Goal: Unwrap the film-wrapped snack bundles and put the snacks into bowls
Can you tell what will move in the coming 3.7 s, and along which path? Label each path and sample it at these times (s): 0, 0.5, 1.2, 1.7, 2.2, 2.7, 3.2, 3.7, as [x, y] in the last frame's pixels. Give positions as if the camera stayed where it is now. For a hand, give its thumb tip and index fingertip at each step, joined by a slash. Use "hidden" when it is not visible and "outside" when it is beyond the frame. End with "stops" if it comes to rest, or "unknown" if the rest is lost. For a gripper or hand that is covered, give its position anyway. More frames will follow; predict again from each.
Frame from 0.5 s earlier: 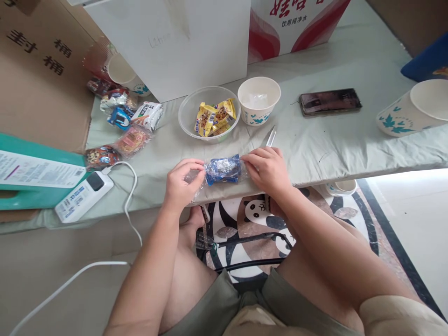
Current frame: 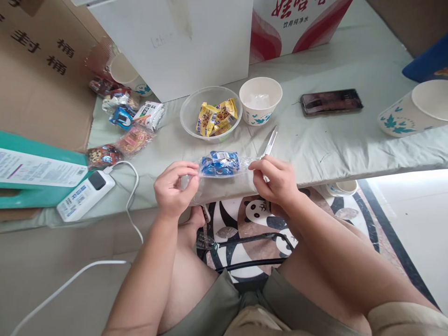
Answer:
clear plastic film: [221, 172] [220, 181] [216, 187] [216, 186] [226, 181] [222, 185] [218, 182] [226, 185]
bunch of blue snack packets: [220, 164] [223, 167] [231, 172] [237, 170] [270, 124] [227, 78] [213, 113] [213, 113]
left hand: [198, 176]/[199, 174] [207, 176]/[201, 172] [212, 166]/[199, 173] [193, 159]/[193, 167] [194, 159]/[197, 168] [193, 159]/[194, 169] [196, 160]/[196, 171] [200, 165]/[198, 169]
right hand: [255, 171]/[245, 173] [244, 174]/[243, 172] [228, 181]/[219, 169] [233, 178]/[225, 167] [265, 128]/[256, 116] [216, 85]/[214, 78] [223, 108]/[221, 93] [256, 163]/[252, 165]

